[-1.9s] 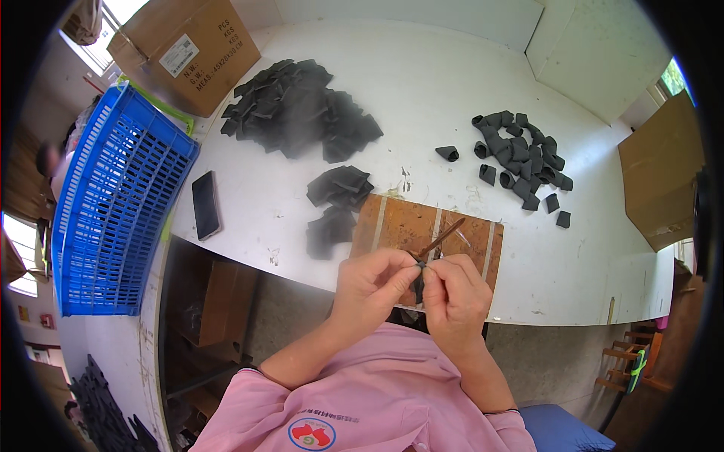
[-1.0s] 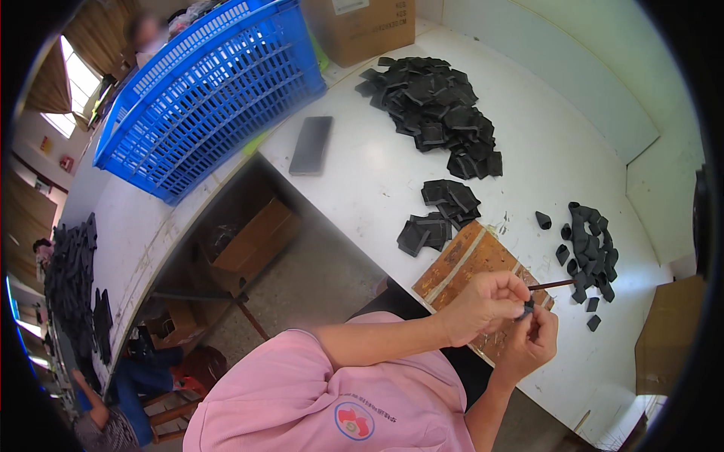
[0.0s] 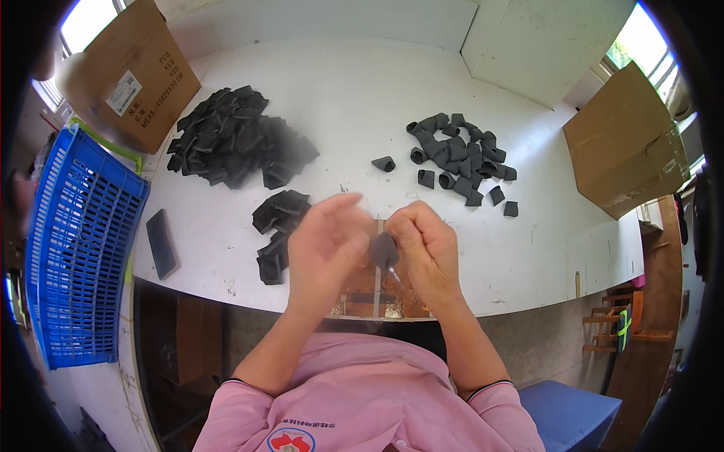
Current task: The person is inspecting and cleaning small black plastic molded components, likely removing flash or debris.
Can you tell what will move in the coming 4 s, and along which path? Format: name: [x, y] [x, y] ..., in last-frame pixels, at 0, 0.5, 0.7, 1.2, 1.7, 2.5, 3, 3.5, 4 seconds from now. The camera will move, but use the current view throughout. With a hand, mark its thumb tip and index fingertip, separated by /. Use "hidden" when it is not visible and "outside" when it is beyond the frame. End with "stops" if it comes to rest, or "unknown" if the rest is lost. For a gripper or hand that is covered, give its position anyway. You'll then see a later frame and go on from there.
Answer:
small black sleeve piece: [384, 250] [363, 235] [369, 247] [392, 225] [499, 120] hidden hidden hidden hidden
small black sleeve piece: hidden hidden hidden hidden [283, 254] [352, 268] [378, 280] [373, 248] [366, 239]
left hand: [361, 234]/[357, 201] [334, 232]/[340, 226] [347, 246]/[348, 237] [375, 229]/[379, 242] [286, 258]/[275, 255] [342, 278]/[340, 275] [359, 275]/[358, 264] [349, 239]/[359, 226] [356, 235]/[348, 200]
right hand: [390, 230]/[392, 232] [380, 249]/[391, 238] [380, 254]/[389, 247] [392, 239]/[399, 239] [493, 174]/[462, 177] [360, 280]/[362, 272] [394, 275]/[389, 286] [390, 220]/[387, 247] [380, 226]/[380, 235]

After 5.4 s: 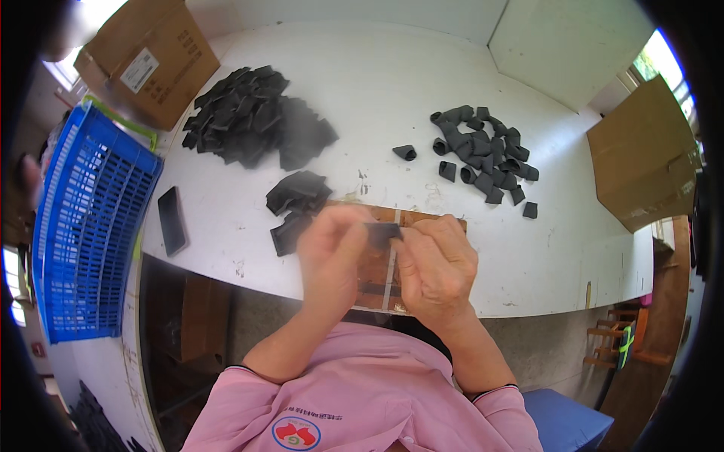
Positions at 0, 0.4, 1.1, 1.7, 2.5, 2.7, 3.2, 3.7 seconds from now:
small black sleeve piece: [382, 233] [435, 221] [520, 200] stops
small black sleeve piece: hidden hidden [310, 239] [353, 251] [374, 287] [371, 266] [380, 256] [380, 258]
left hand: [357, 225]/[359, 226] [278, 238]/[271, 224] [300, 240]/[300, 235] [323, 246]/[332, 243] [345, 278]/[346, 280] [351, 281]/[349, 283] [365, 266]/[361, 255] [362, 256]/[360, 235]
right hand: [401, 242]/[408, 235] [447, 230]/[431, 235] [365, 279]/[364, 283] [358, 259]/[355, 248] [380, 289]/[384, 285] [373, 304]/[389, 276] [388, 274]/[391, 269] [399, 258]/[394, 276]

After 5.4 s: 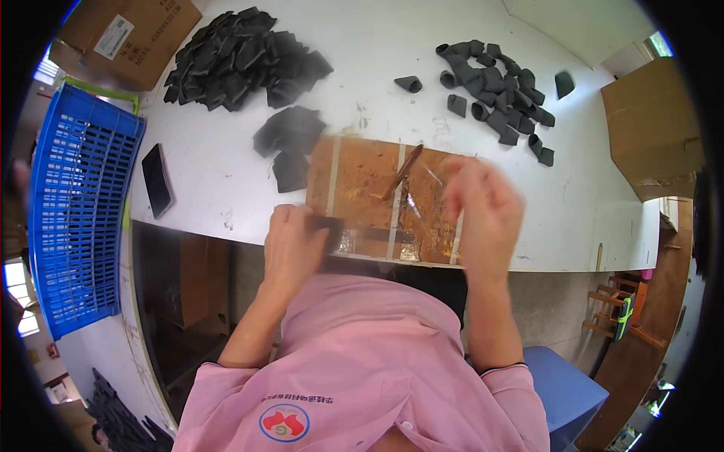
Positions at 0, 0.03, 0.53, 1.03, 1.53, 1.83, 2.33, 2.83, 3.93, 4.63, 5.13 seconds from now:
small black sleeve piece: [563, 84] [554, 93] [580, 190] stops
small black sleeve piece: [327, 231] [327, 233] [381, 255] [376, 236] [387, 224] [383, 227] [396, 169] [377, 148] [532, 49] hidden hidden
small black sleeve piece: hidden hidden hidden hidden hidden hidden hidden hidden [304, 131] [375, 177] [395, 211]
left hand: [317, 222]/[310, 205] [314, 230]/[309, 214] [358, 242]/[362, 230] [369, 237]/[368, 240] [370, 221]/[369, 207] [360, 216]/[360, 203] [377, 149]/[366, 119] [325, 132]/[345, 134] [293, 139]/[295, 118] [347, 183]/[346, 186] [383, 217]/[389, 194]
right hand: [468, 166]/[453, 164] [440, 192]/[427, 190] [395, 230]/[388, 232] [402, 220]/[416, 212] [402, 218]/[402, 213] [396, 220]/[395, 238] [414, 148]/[407, 170] [400, 174]/[421, 151] [530, 107]/[503, 100] [381, 221]/[388, 208] [411, 205]/[413, 199]

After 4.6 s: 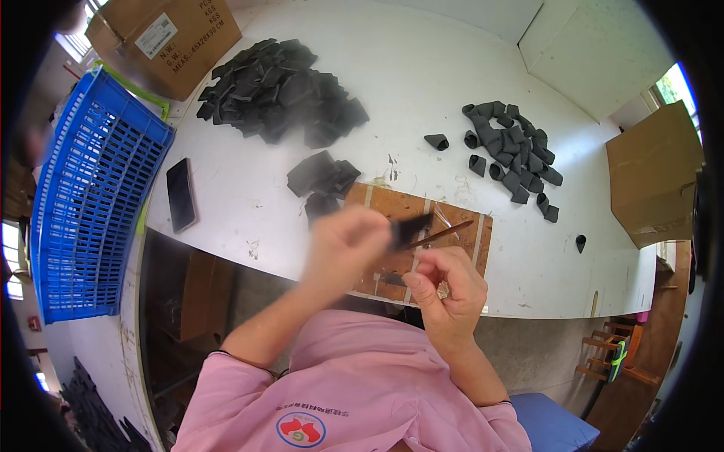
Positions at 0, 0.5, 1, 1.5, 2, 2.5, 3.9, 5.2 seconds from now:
small black sleeve piece: [409, 229] [428, 262] [437, 225] [435, 230] [430, 217] [428, 222] hidden hidden
small black sleeve piece: hidden hidden hidden hidden hidden hidden [325, 204] [421, 269]
left hand: [384, 233]/[383, 235] [420, 268]/[426, 248] [399, 208]/[418, 196] [409, 223]/[418, 206] [413, 199]/[417, 201] [406, 210]/[410, 213] [329, 221]/[321, 208] [424, 295]/[425, 290]
right hand: [413, 270]/[421, 260] [439, 257]/[441, 252] [465, 198]/[461, 228] [453, 202]/[447, 232] [429, 246]/[454, 220] [435, 234]/[450, 232] [417, 270]/[408, 272] [429, 290]/[437, 277]

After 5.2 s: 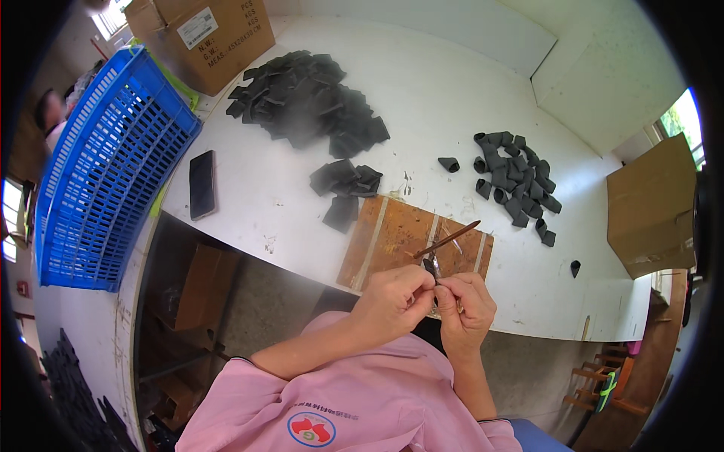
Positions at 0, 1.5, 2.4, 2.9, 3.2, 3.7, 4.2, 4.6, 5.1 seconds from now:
small black sleeve piece: [430, 271] [443, 237] [436, 235] [561, 157] hidden hidden hidden hidden hidden
small black sleeve piece: hidden hidden hidden hidden hidden [429, 245] [447, 261] [457, 263] [444, 258]
left hand: [430, 295]/[431, 290] [430, 226]/[436, 207] [420, 221]/[419, 226] [373, 219]/[367, 210] [361, 201]/[364, 192] [414, 249]/[411, 254] [435, 264]/[435, 260] [447, 268]/[450, 259] [441, 267]/[442, 243]
right hand: [435, 291]/[443, 279] [454, 223]/[449, 239] [440, 251]/[453, 234] [528, 186]/[510, 193] [463, 253]/[451, 261] [430, 269]/[441, 254] [458, 267]/[464, 260] [457, 273]/[461, 260] [452, 263]/[446, 260]

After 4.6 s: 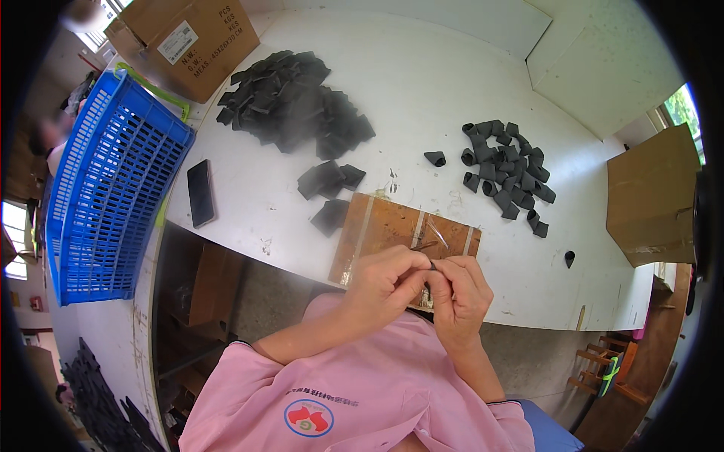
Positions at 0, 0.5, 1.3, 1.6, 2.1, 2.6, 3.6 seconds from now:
small black sleeve piece: [431, 268] [421, 261] [421, 252] [410, 241] [412, 243] [423, 249] hidden
left hand: [421, 273]/[423, 265] [415, 273]/[417, 249] [411, 238]/[406, 198] [402, 235]/[402, 233] [410, 249]/[415, 235] [424, 250]/[427, 234] [343, 189]/[346, 186]
right hand: [432, 277]/[434, 265] [430, 264]/[424, 262] [437, 241]/[441, 230] [409, 265]/[433, 242] [428, 262]/[437, 246] [439, 253]/[443, 243] [446, 258]/[434, 261]

